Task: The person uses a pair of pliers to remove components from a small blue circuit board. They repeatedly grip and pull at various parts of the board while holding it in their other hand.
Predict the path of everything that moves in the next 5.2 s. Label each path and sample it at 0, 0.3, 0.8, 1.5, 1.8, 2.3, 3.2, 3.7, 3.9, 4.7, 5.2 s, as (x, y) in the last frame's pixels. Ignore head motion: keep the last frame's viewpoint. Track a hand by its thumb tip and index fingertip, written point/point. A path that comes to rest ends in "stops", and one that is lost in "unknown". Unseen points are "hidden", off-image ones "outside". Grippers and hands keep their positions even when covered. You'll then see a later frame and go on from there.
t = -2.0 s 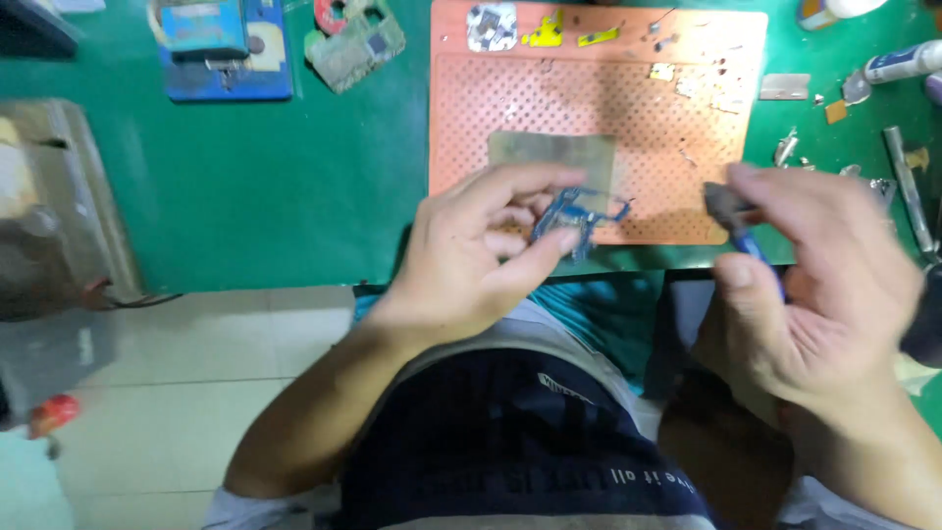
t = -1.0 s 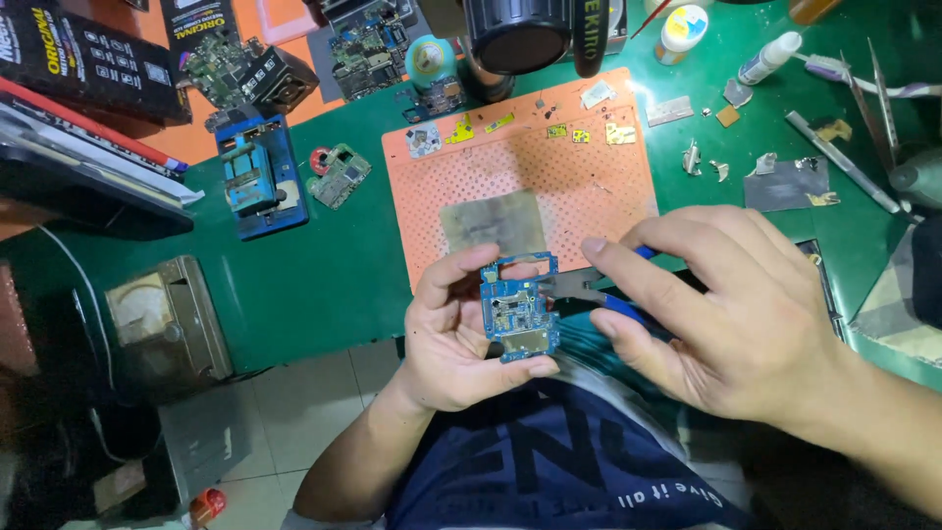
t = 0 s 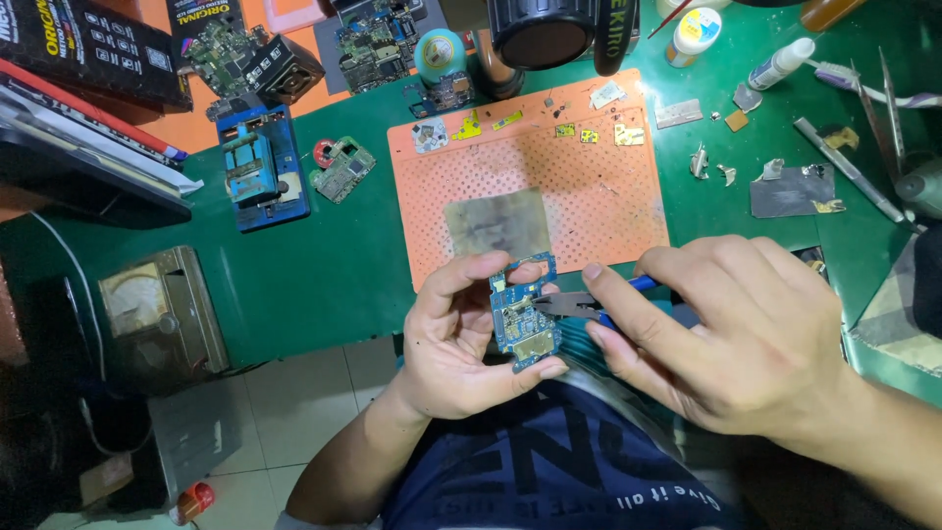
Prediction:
small blue circuit board: (524, 314) (525, 312) (526, 317) (513, 318) (516, 319) (517, 320) (521, 332) (514, 330) (515, 329) (517, 329) (523, 328)
blue-handled cutting pliers: (598, 305) (596, 304) (595, 306) (597, 302) (585, 306) (583, 308) (590, 315) (580, 317) (581, 316) (579, 315) (586, 311)
left hand: (552, 371)/(500, 264) (554, 370)/(501, 266) (554, 373)/(504, 267) (533, 390)/(494, 260) (537, 388)/(498, 263) (540, 386)/(498, 265) (532, 406)/(515, 273) (531, 402)/(503, 272) (531, 403)/(499, 274) (535, 398)/(502, 273) (543, 397)/(512, 271)
right hand: (597, 327)/(600, 278) (596, 329)/(599, 278) (593, 322)/(605, 282) (594, 327)/(591, 274) (584, 332)/(575, 282) (581, 334)/(572, 282) (605, 340)/(582, 293) (582, 340)/(580, 287) (582, 339)/(584, 286) (575, 333)/(581, 286) (593, 330)/(583, 295)

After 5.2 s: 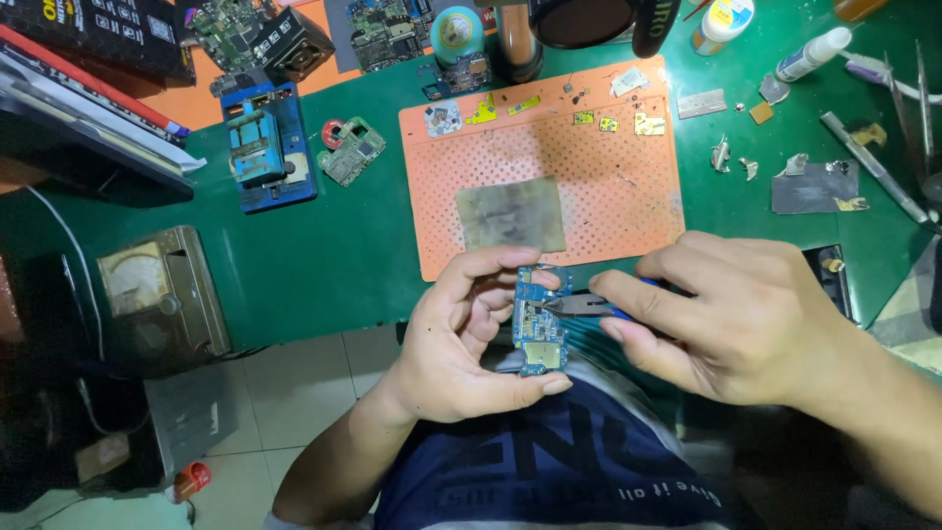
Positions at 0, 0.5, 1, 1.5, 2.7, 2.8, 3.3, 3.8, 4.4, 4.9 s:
small blue circuit board: (540, 321) (535, 323) (533, 323) (534, 322) (512, 335) (512, 341) (487, 368) (488, 395) (516, 461) (518, 458)
blue-handled cutting pliers: (605, 306) (618, 302) (602, 307) (601, 307) (577, 328) (573, 331) (553, 355) (538, 406) (551, 496) (550, 491)
left hand: (558, 392)/(530, 263) (551, 399)/(531, 262) (549, 398)/(524, 262) (549, 394)/(524, 261) (546, 340)/(498, 303) (543, 342)/(498, 309) (520, 359)/(496, 318) (500, 417)/(516, 367) (512, 489)/(544, 459) (511, 484)/(543, 460)
right hand: (612, 325)/(602, 289) (628, 322)/(607, 277) (603, 329)/(596, 281) (595, 328)/(600, 280) (592, 350)/(563, 287) (591, 357)/(558, 293) (585, 379)/(538, 324) (585, 431)/(530, 389) outside/(546, 468) (604, 529)/(546, 469)

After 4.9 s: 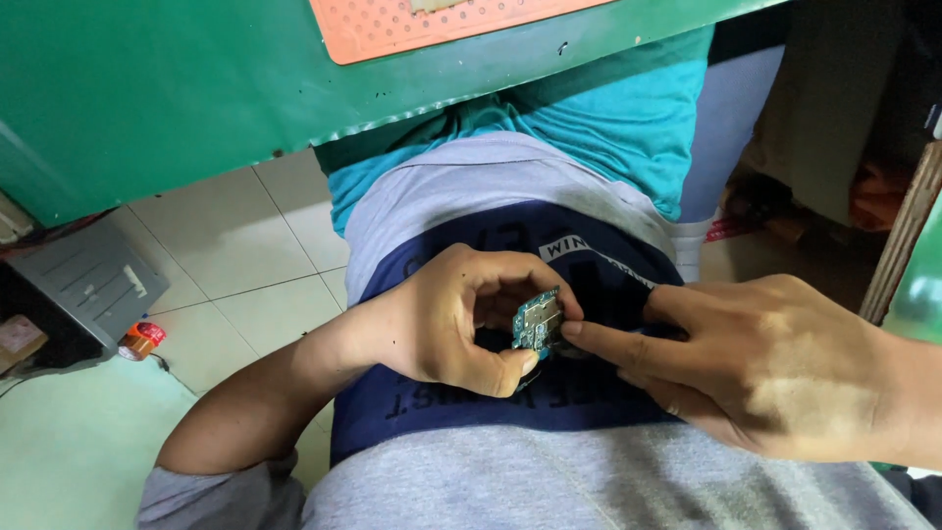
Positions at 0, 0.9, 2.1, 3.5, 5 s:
small blue circuit board: (537, 324) (535, 309) (542, 315) (414, 153) (638, 162)
blue-handled cutting pliers: (577, 352) hidden hidden outside (831, 94)
left hand: (530, 358)/(575, 323) (538, 342)/(516, 307) (542, 334)/(472, 341) (453, 171)/(501, 123) (718, 239)/(622, 163)
right hand: (647, 384)/(574, 329) (636, 368)/(572, 313) (665, 372)/(588, 314) outside (735, 189)/(741, 105)

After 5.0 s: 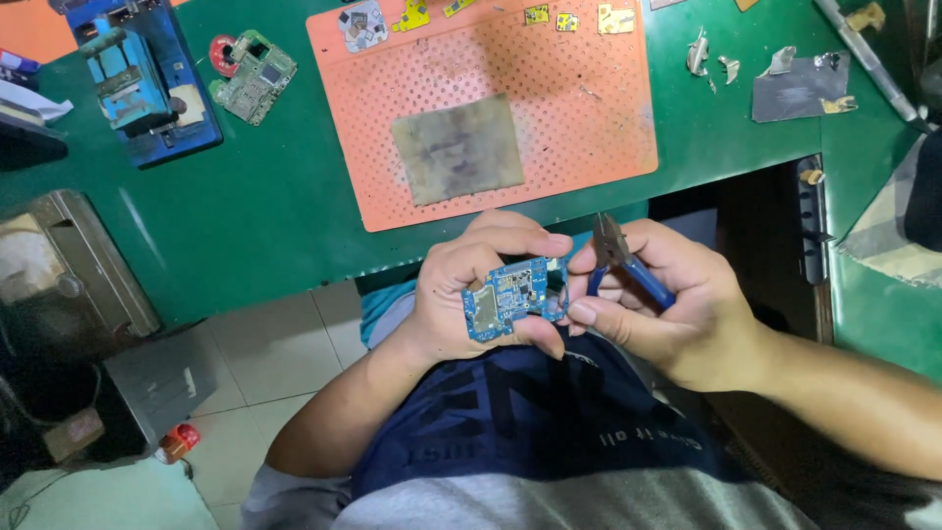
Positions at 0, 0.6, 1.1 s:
small blue circuit board: (517, 297) (547, 316) (554, 302)
blue-handled cutting pliers: (624, 264) (630, 260) (659, 237)
left hand: (554, 343)/(504, 298) (516, 285)/(534, 290) (520, 307)/(541, 274)
right hand: (583, 315)/(579, 268) (603, 310)/(589, 272) (614, 272)/(624, 214)

